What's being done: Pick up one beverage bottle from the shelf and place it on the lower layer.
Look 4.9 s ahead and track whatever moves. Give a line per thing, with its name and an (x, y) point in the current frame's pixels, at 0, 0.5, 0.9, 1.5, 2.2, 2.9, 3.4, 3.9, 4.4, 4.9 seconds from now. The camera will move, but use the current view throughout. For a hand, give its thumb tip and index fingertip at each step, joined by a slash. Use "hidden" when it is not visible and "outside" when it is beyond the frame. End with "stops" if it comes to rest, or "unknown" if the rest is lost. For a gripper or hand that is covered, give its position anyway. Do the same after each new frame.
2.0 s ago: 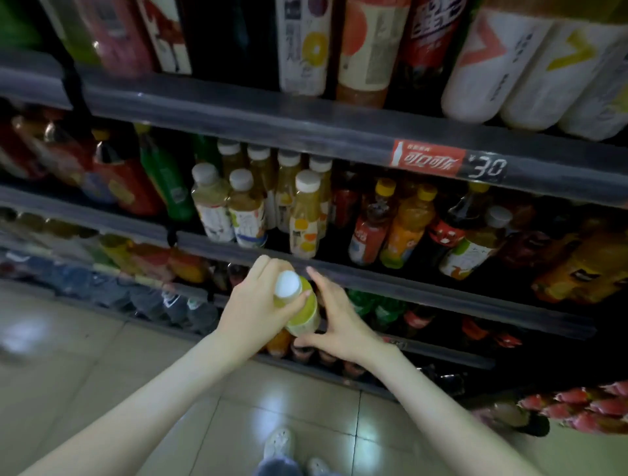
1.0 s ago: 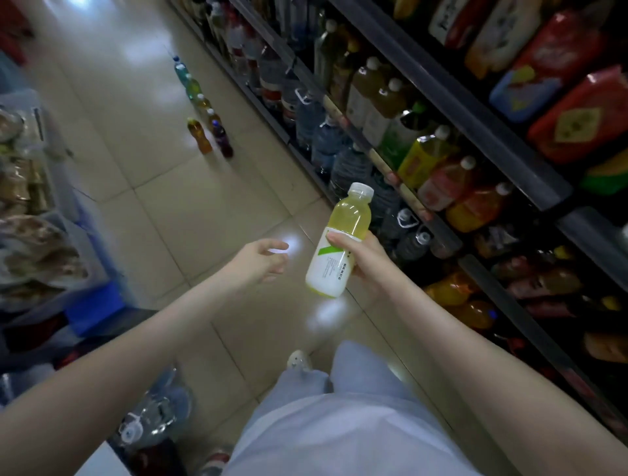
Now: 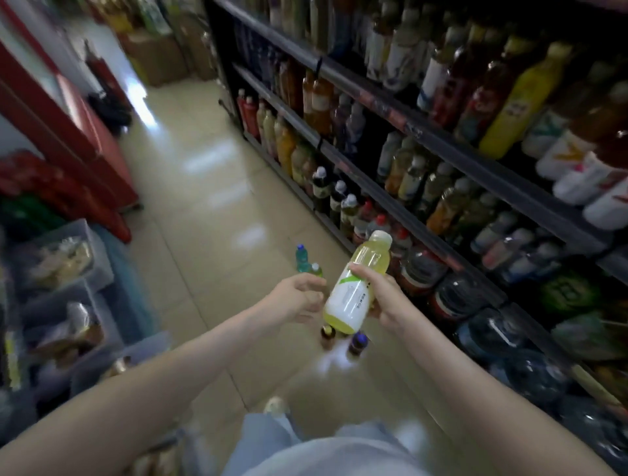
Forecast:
yellow-green drink bottle with white cap and green V label: (357, 283) (300, 128) (316, 82) (343, 57) (415, 54) (475, 110) (573, 132) (557, 129) (517, 110) (498, 100)
red-label tea bottle with yellow cap: (488, 98) (488, 98) (488, 98) (488, 98) (488, 98) (488, 98) (488, 98) (492, 98) (470, 99) (451, 74)
left hand: (319, 287)/(324, 278) (289, 134)/(295, 133) (300, 91)/(307, 93) (320, 68)/(336, 65) (396, 94)/(426, 63) (441, 108)/(472, 93) (537, 93)/(568, 60) (498, 71)/(513, 56) (482, 68)/(480, 59) (456, 29)/(455, 26)
right hand: (346, 261)/(345, 265) (294, 117)/(302, 128) (315, 79)/(323, 84) (337, 55)/(364, 61) (400, 66)/(441, 57) (463, 112)/(511, 118) (545, 142)/(608, 129) (530, 139)/(587, 124) (497, 118)/(548, 110) (479, 108)/(525, 103)

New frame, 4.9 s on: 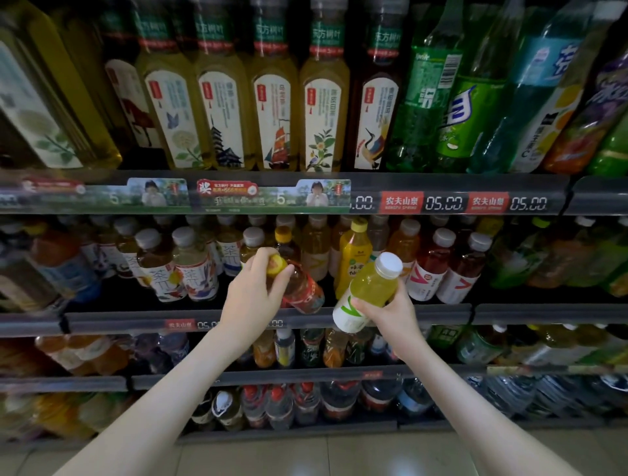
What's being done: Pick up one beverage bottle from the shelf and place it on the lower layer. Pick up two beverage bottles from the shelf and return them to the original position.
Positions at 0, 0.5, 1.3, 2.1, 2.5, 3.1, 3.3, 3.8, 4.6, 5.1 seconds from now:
yellow-green drink bottle with white cap and green V label: (366, 292) (330, 277) (321, 277) (318, 266) (318, 266) (318, 266) (318, 266) (318, 266) (318, 266) (313, 272)
red-label tea bottle with yellow cap: (296, 286) (237, 308) (230, 330) (213, 341) (236, 371) (282, 457) (289, 475) outside outside hidden
dark drink bottle with pink label and yellow cap: (286, 249) (286, 249) (286, 249) (278, 277) (293, 309) (313, 455) (312, 470) (310, 471) (306, 465) (306, 465)
left hand: (289, 265)/(278, 256) (234, 289)/(224, 287) (239, 309)/(230, 304) (230, 314)/(222, 306) (250, 359)/(246, 345) (288, 459)/(280, 443) outside/(285, 459) outside/(289, 464) (293, 300)/(291, 270) (246, 283)/(263, 242)
right hand: (351, 303)/(374, 274) (311, 286)/(339, 265) (302, 285)/(326, 264) (269, 254)/(280, 241) (299, 297)/(311, 291) (312, 459)/(314, 446) (315, 474)/(314, 461) (320, 475)/(313, 456) (330, 283)/(358, 250) (303, 273)/(333, 241)

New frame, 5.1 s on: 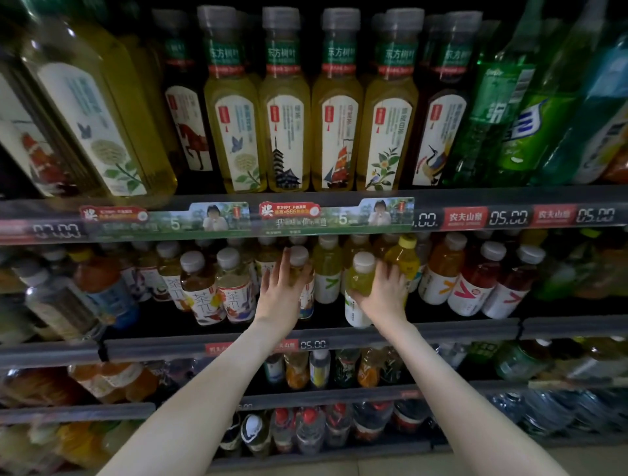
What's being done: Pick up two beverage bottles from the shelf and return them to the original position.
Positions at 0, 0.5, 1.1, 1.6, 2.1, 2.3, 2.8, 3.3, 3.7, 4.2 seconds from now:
yellow-green drink bottle with white cap and green V label: (359, 291) (331, 291) stops
bright yellow bottle with yellow cap: (401, 263) (401, 263) (401, 263) (396, 277) (401, 284) (403, 290) (448, 293) (590, 325) outside (560, 278)
left hand: (289, 304)/(307, 261) (293, 296)/(303, 260) (295, 298)/(304, 265) (331, 310)/(327, 267) (338, 298)/(329, 256) (330, 287)/(332, 249) (417, 309)/(411, 259) (591, 345)/(551, 293) (535, 306)/(532, 269) (503, 301)/(518, 255)
right hand: (349, 292)/(377, 257) (319, 298)/(341, 262) (340, 293)/(358, 257) (384, 280)/(416, 243) (388, 287)/(414, 262) (389, 296)/(410, 264) (431, 300)/(451, 263) (576, 331)/(593, 287) outside (550, 277)/(570, 251)

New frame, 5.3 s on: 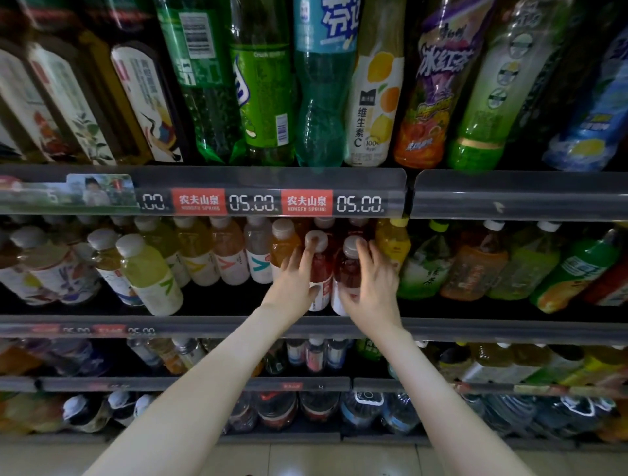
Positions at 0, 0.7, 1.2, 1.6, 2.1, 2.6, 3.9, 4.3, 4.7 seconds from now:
orange drink bottle with white cap and V label: (285, 249) (285, 254) (289, 268) (259, 287) (288, 260) (286, 268) hidden hidden hidden
green-and-orange label bottle with yellow cap: (577, 273) (577, 273) (577, 273) (577, 273) (577, 273) (577, 273) (577, 273) (577, 263) outside
left hand: (317, 285)/(308, 237) (303, 272)/(295, 233) (301, 271)/(279, 242) (272, 295)/(249, 265) (300, 264)/(270, 234) (349, 318)/(327, 271) (620, 298)/(623, 249) (599, 279)/(570, 239) outside
right hand: (339, 284)/(360, 237) (331, 291)/(341, 241) (328, 297)/(316, 251) (339, 297)/(314, 247) (329, 298)/(318, 248) (369, 314)/(379, 268) outside outside outside

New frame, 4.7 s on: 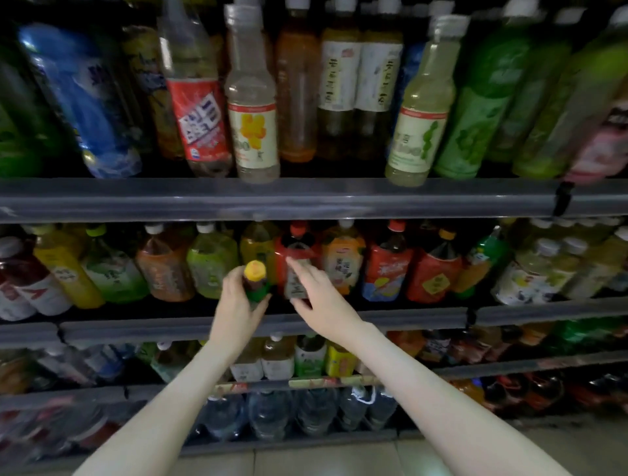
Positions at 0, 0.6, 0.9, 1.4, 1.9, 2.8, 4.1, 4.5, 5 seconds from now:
green-and-orange label bottle with yellow cap: (256, 283) (507, 333) (562, 308) (546, 290) (510, 267) (493, 262) (486, 261) stops
green-and-orange label bottle with yellow cap: (481, 261) (481, 261) (481, 261) (478, 258) (473, 263) (474, 262) (465, 261) stops
pale tea bottle with bicycle label: (524, 273) (524, 273) (524, 273) (524, 273) (524, 273) (524, 273) (528, 282) (540, 279) (529, 341)
left hand: (270, 299)/(247, 266) (552, 357)/(550, 306) (516, 278)/(503, 254) (502, 257)/(468, 236) (500, 266)/(465, 237) (496, 272)/(464, 245) (554, 304)/(531, 261) (594, 291)/(562, 262) (588, 342)/(542, 322)
right hand: (298, 296)/(295, 254) (511, 360)/(508, 316) (558, 322)/(573, 289) (547, 304)/(556, 275) (514, 281)/(525, 261) (496, 277)/(520, 239) (568, 282)/(559, 264) (586, 277)/(595, 250) (554, 278)/(558, 263)

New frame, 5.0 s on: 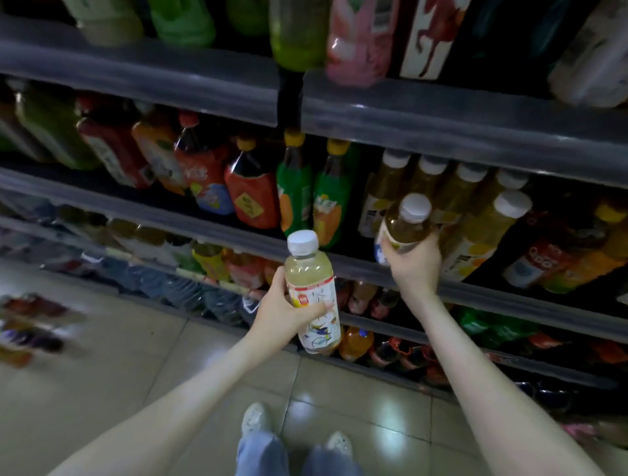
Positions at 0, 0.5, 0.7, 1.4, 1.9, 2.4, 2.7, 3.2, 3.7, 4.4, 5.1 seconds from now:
pale tea bottle with bicycle label: (312, 293) (109, 399) outside outside outside outside outside outside outside outside outside
amber tea bottle with blue and green label: (402, 232) (214, 353) (72, 402) outside outside outside outside outside outside outside outside
left hand: (329, 309)/(308, 273) (147, 387)/(153, 356) outside/(32, 406) outside outside outside outside outside outside outside outside
right hand: (382, 235)/(413, 222) (201, 351)/(224, 320) (40, 407)/(90, 371) outside outside outside outside outside outside outside outside

